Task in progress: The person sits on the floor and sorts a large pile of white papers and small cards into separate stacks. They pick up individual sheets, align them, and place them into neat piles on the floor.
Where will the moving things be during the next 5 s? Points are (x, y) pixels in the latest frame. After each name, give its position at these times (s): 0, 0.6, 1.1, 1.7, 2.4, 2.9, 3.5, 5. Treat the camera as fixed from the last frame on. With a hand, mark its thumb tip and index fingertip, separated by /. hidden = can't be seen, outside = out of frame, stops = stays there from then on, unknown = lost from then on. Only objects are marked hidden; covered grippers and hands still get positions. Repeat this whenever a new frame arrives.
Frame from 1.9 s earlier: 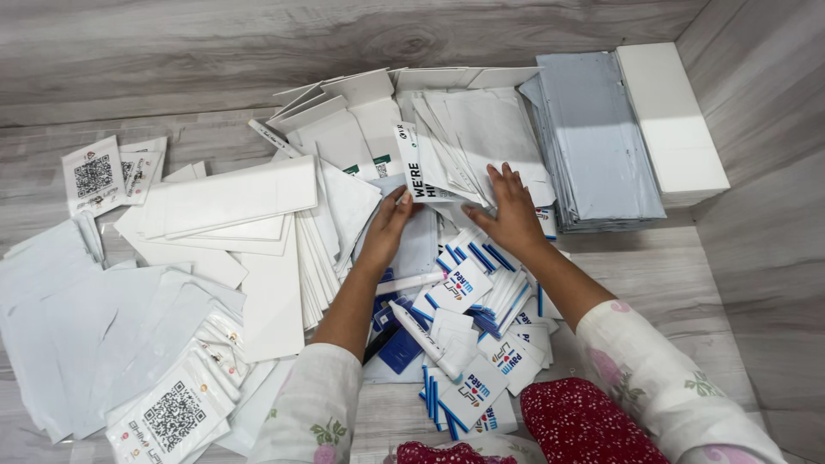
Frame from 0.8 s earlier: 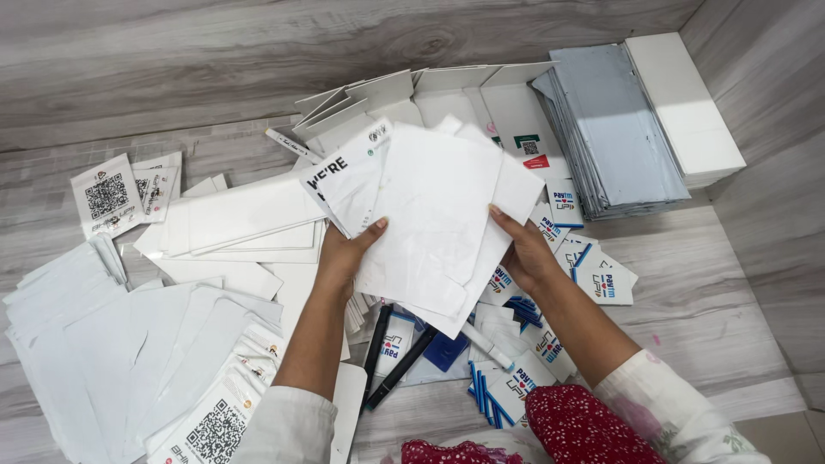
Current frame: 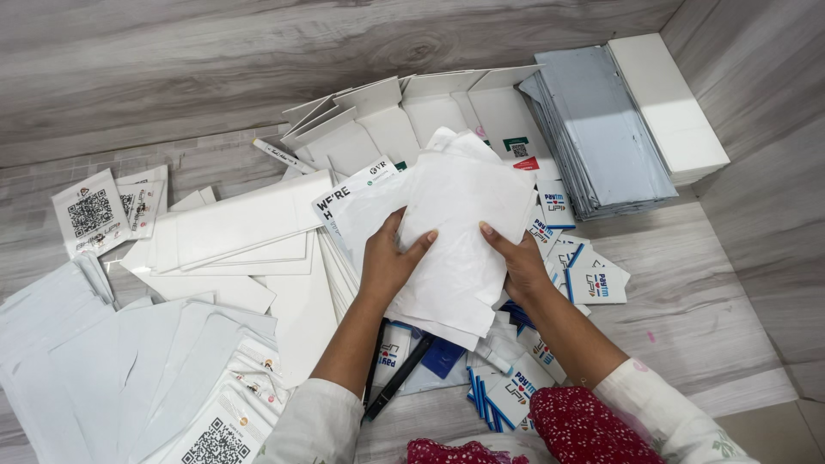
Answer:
stack of white flyer sheets: (451, 232) (434, 237) (447, 251) (465, 252) (445, 265) (455, 241) (481, 252) (443, 212)
left hand: (433, 236)/(406, 209) (403, 217)/(393, 192) (366, 224)/(352, 207) (409, 261)/(420, 260) (361, 227)/(353, 207) (419, 270)/(437, 260) (474, 309)/(469, 264) (394, 215)/(388, 207)
right hand: (483, 227)/(494, 218) (485, 223)/(492, 208) (482, 241)/(497, 221) (542, 207)/(510, 208) (530, 213)/(539, 182) (463, 318)/(450, 299) (505, 248)/(509, 246) (501, 212)/(514, 167)

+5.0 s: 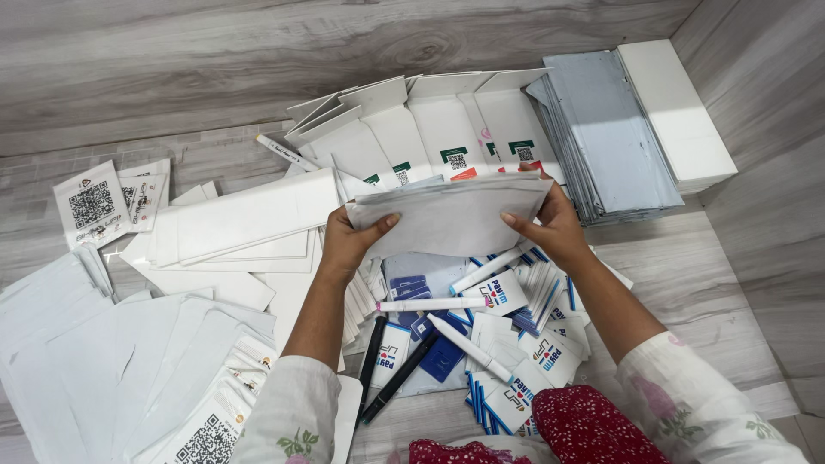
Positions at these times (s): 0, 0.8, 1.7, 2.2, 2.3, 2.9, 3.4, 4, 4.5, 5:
stack of white flyer sheets: (447, 217) (446, 224) (617, 232) (672, 266) (667, 274) (692, 283) (699, 278) (695, 285) stops
bunch of grey plastic envelopes: (428, 271) (428, 271) (428, 271) (428, 271) (428, 271) (428, 271) (428, 271) (428, 271) (430, 240) (427, 242)
left hand: (398, 219)/(392, 210) (404, 235)/(395, 217) (576, 264)/(564, 250) (588, 298)/(592, 270) (592, 307)/(596, 271) (665, 311)/(661, 256) (649, 308)/(662, 256) (493, 267)/(492, 238) (420, 245)/(411, 213) (414, 228)/(407, 195)
right hand: (507, 218)/(521, 174) (507, 234)/(501, 226) (706, 229)/(704, 213) (772, 276)/(770, 264) (765, 300)/(765, 286) (730, 344)/(734, 341) (729, 326)/(795, 337) (516, 277)/(518, 243) (458, 224)/(460, 202) (435, 202)/(437, 209)

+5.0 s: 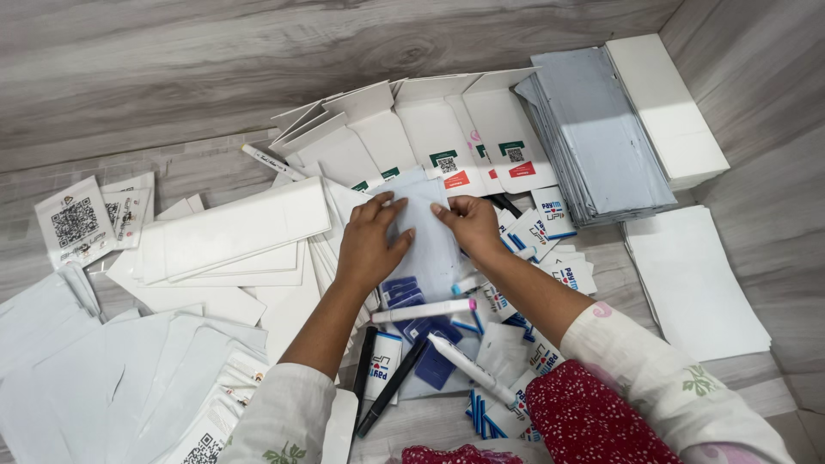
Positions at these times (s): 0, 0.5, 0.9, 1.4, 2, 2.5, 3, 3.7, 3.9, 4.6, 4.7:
bunch of grey plastic envelopes: (425, 245) (466, 132) (512, 154) (466, 219) (475, 221) (552, 147) (618, 130) (598, 116) (608, 122) stops
left hand: (411, 232)/(404, 198) (408, 220)/(389, 185) (420, 234)/(415, 218) (387, 235)/(392, 199) (406, 230)/(399, 219) (510, 176)/(495, 170) (609, 177)/(561, 149) (600, 223)/(579, 154) (560, 210)/(548, 163) (441, 186)/(453, 163) (444, 183)/(455, 161)
right hand: (433, 204)/(435, 211) (546, 103)/(536, 104) (622, 132)/(588, 120) (581, 158)/(537, 168) (572, 168)/(538, 161) (544, 252)/(554, 212) (657, 178)/(653, 166) (632, 170)/(661, 160) (629, 176)/(665, 141) (506, 195)/(500, 155) (502, 186)/(493, 158)

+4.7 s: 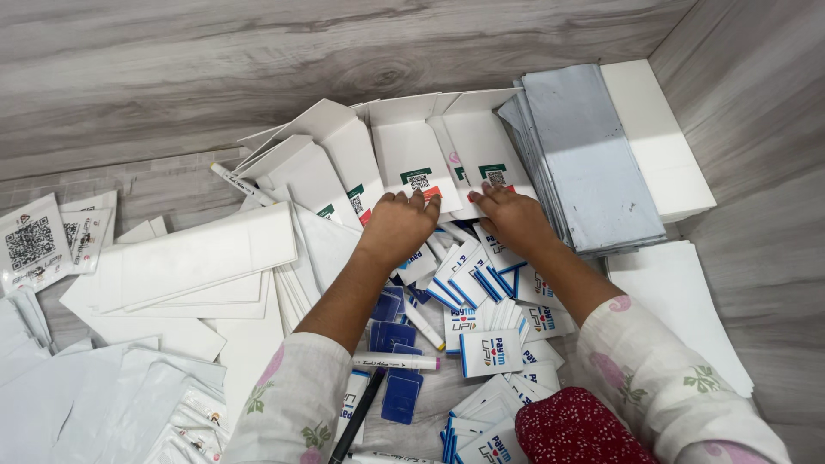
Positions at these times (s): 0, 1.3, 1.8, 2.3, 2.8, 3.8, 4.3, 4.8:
bunch of white QR code stands: (447, 152) (433, 180) (418, 220) (431, 255) (408, 256) (414, 251) (289, 201) (286, 176)
left hand: (419, 218)/(431, 195) (425, 238)/(404, 200) (392, 223)/(388, 214) (388, 260)/(399, 221) (347, 259)/(330, 250) (357, 267)/(356, 243) (246, 240)/(233, 217) (246, 221)/(228, 197)
right hand: (480, 220)/(472, 191) (458, 199)/(459, 210) (457, 253)/(457, 233) (477, 273)/(489, 175) (469, 228)/(464, 204) (470, 197)/(472, 180) (394, 193)/(432, 153) (354, 232)/(373, 192)

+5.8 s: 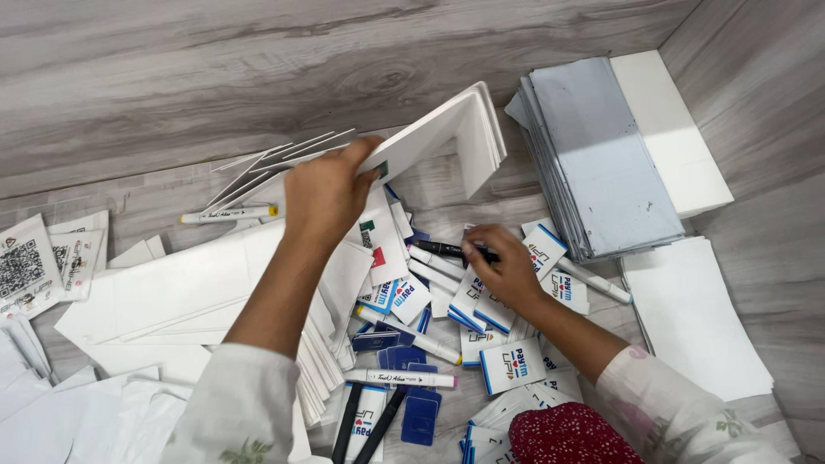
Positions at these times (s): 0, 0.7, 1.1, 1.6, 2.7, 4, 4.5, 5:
bunch of white QR code stands: (432, 139) (486, 117) (471, 129) (469, 113) (476, 145) stops
bunch of white QR code stands: (284, 174) (284, 174) (284, 174) (284, 174) (327, 203) (462, 245) (470, 262) (447, 279)
black marker: (454, 250) (481, 237) stops
left hand: (374, 175)/(374, 144) (448, 137)/(441, 90) (442, 177)/(443, 150) (432, 161)/(443, 140) (264, 188)/(257, 178) (399, 133)/(418, 120) (462, 206)/(486, 191) (439, 208)/(460, 209)
right hand: (464, 249)/(466, 236) (548, 118)/(573, 61) (518, 112)/(528, 86) (522, 97)/(521, 83) (412, 269)/(409, 249) (548, 165)/(544, 157) (544, 188)/(517, 182) (533, 207)/(525, 193)

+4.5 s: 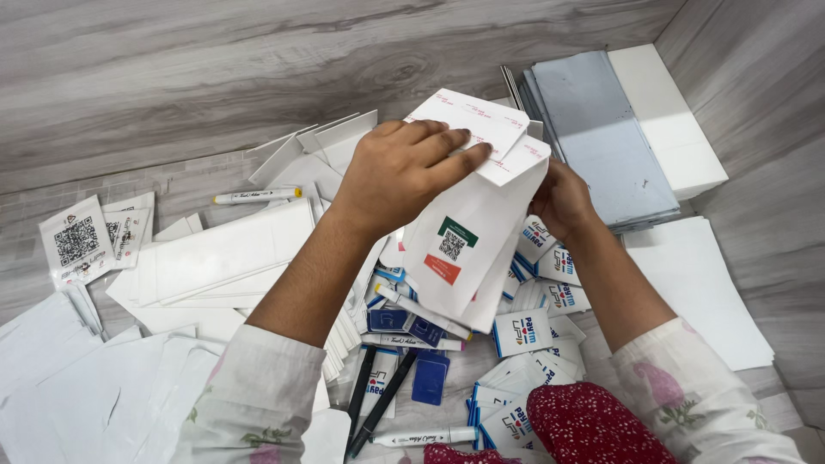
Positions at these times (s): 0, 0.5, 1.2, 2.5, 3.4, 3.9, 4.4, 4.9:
bunch of white QR code stands: (470, 213) (452, 233) (461, 219) (452, 174) (455, 95) (458, 114) (469, 92) hidden
single white QR code stand: hidden hidden (425, 216) (425, 216) (425, 216) (436, 217) (436, 198) (458, 127)
left hand: (462, 161)/(483, 147) (444, 168)/(462, 168) (450, 190)/(399, 122) (398, 201)/(394, 161) (399, 115)/(384, 73) (431, 154)/(415, 125) (430, 118)/(432, 111) (419, 174)/(433, 118)
right hand: (542, 165)/(518, 161) (534, 185)/(526, 173) (519, 186)/(519, 166) (515, 206)/(533, 129) (513, 65)/(518, 33) (521, 87)/(509, 46) (468, 138)/(458, 110) (511, 100)/(513, 87)

